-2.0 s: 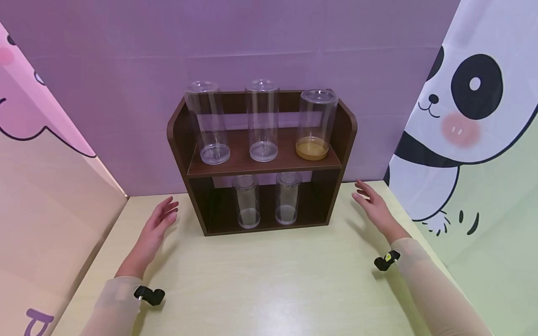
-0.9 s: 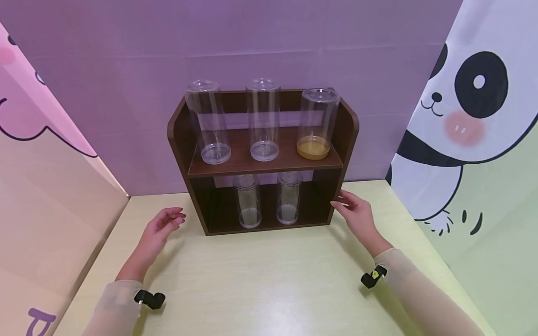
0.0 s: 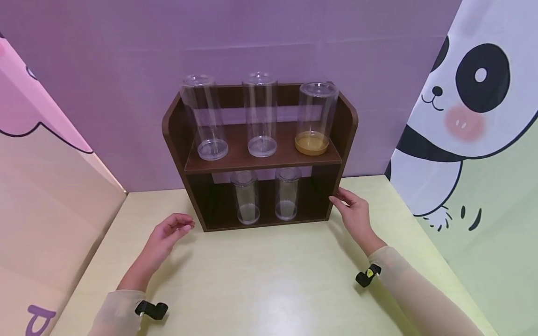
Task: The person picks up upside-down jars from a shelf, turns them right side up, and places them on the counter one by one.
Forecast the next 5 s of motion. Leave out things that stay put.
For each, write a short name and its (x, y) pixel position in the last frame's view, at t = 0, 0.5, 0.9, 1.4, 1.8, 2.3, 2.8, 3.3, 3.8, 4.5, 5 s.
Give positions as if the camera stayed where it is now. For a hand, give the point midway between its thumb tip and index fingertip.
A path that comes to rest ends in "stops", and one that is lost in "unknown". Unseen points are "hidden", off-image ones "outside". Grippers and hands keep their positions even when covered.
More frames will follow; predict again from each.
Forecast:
small clear plastic jar with lid: (246, 197) (246, 197) (246, 197) (246, 197) (246, 197) (246, 197) (247, 197) (248, 204) (253, 218) (259, 225) (264, 228)
left hand: (187, 223) (211, 227) (224, 219) (231, 209) (234, 207) (239, 205) (240, 206) (241, 214) (246, 228) (252, 234) (256, 237)
right hand: (322, 191) (322, 191) (321, 192) (321, 192) (322, 191) (321, 191) (321, 191) (321, 191) (321, 193) (300, 206) (264, 209)

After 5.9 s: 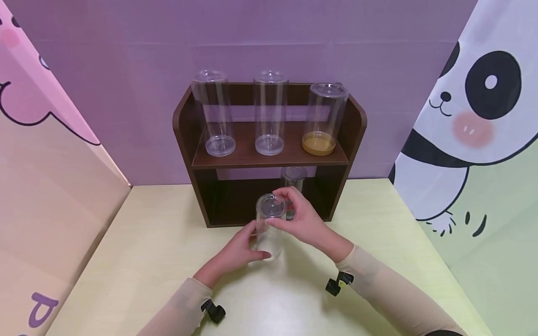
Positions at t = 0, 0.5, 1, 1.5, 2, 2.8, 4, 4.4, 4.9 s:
small clear plastic jar with lid: (270, 227) (273, 223) (273, 217) (271, 221) (273, 223) (272, 224) (270, 226) (268, 226) (252, 227)
left hand: (264, 237) (262, 237) (244, 229) (238, 224) (237, 221) (239, 212) (258, 208) (256, 207) (243, 208)
right hand: (263, 207) (268, 202) (287, 205) (294, 217) (295, 220) (285, 233) (269, 242) (267, 241) (272, 240)

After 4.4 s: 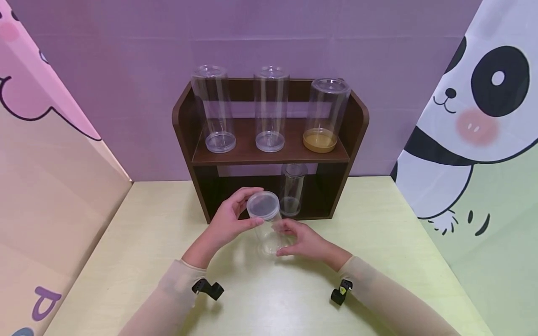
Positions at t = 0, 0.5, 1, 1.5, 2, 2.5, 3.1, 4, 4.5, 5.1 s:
small clear plastic jar with lid: (268, 223) (252, 224) (229, 221) (212, 219) stops
left hand: (256, 205) (243, 205) (221, 203) (202, 201) (199, 199) (199, 199) (200, 199) (185, 180) (183, 156) (183, 154)
right hand: (267, 238) (272, 237) (279, 235) (280, 233) (281, 234) (280, 236) (280, 236) (282, 236) (283, 236) (285, 231)

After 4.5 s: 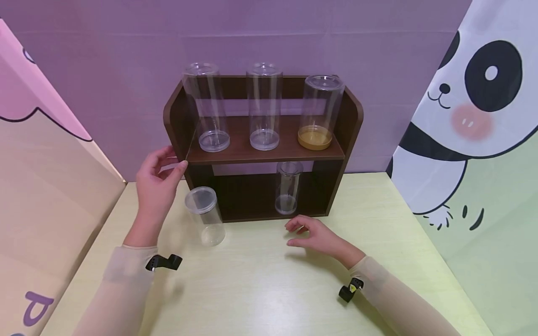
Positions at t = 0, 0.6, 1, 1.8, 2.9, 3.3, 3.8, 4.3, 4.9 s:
small clear plastic jar with lid: (288, 188) (288, 188) (288, 188) (288, 188) (286, 199) (282, 208) (281, 212) (277, 214) (271, 220)
left hand: (176, 155) (176, 154) (176, 155) (176, 155) (176, 154) (176, 155) (173, 155) (210, 178) (257, 197)
right hand: (279, 235) (281, 230) (288, 207) (281, 195) (279, 207) (275, 217) (274, 220) (270, 223) (264, 228)

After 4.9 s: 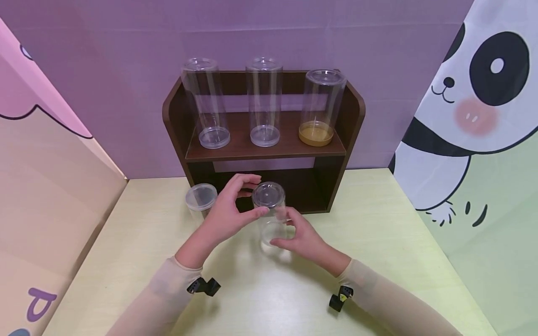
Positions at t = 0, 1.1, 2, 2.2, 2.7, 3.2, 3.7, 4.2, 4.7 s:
small clear plastic jar with lid: (272, 217) (271, 213) (283, 211) (283, 211) (282, 211) (286, 209) (285, 209) (280, 211) (277, 216)
left hand: (257, 194) (251, 201) (245, 216) (243, 215) (243, 214) (247, 217) (252, 224) (256, 230) (263, 235)
right hand: (265, 225) (278, 220) (299, 207) (300, 206) (302, 207) (307, 200) (302, 195) (287, 192) (275, 195)

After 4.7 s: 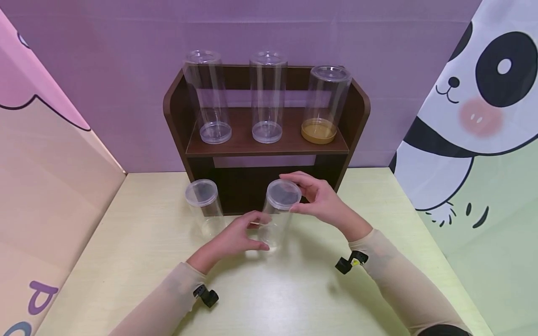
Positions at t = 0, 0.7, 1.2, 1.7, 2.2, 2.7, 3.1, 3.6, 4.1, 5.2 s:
small clear plastic jar with lid: (277, 214) (274, 216) (268, 217) (256, 209) (243, 204) (238, 206) stops
left hand: (263, 232) (264, 233) (249, 232) (233, 242) (227, 244) (227, 245) (228, 245) stops
right hand: (276, 193) (271, 195) (263, 196) (251, 188) (238, 184) (232, 187) (228, 191) (228, 191) (235, 190) (337, 164)

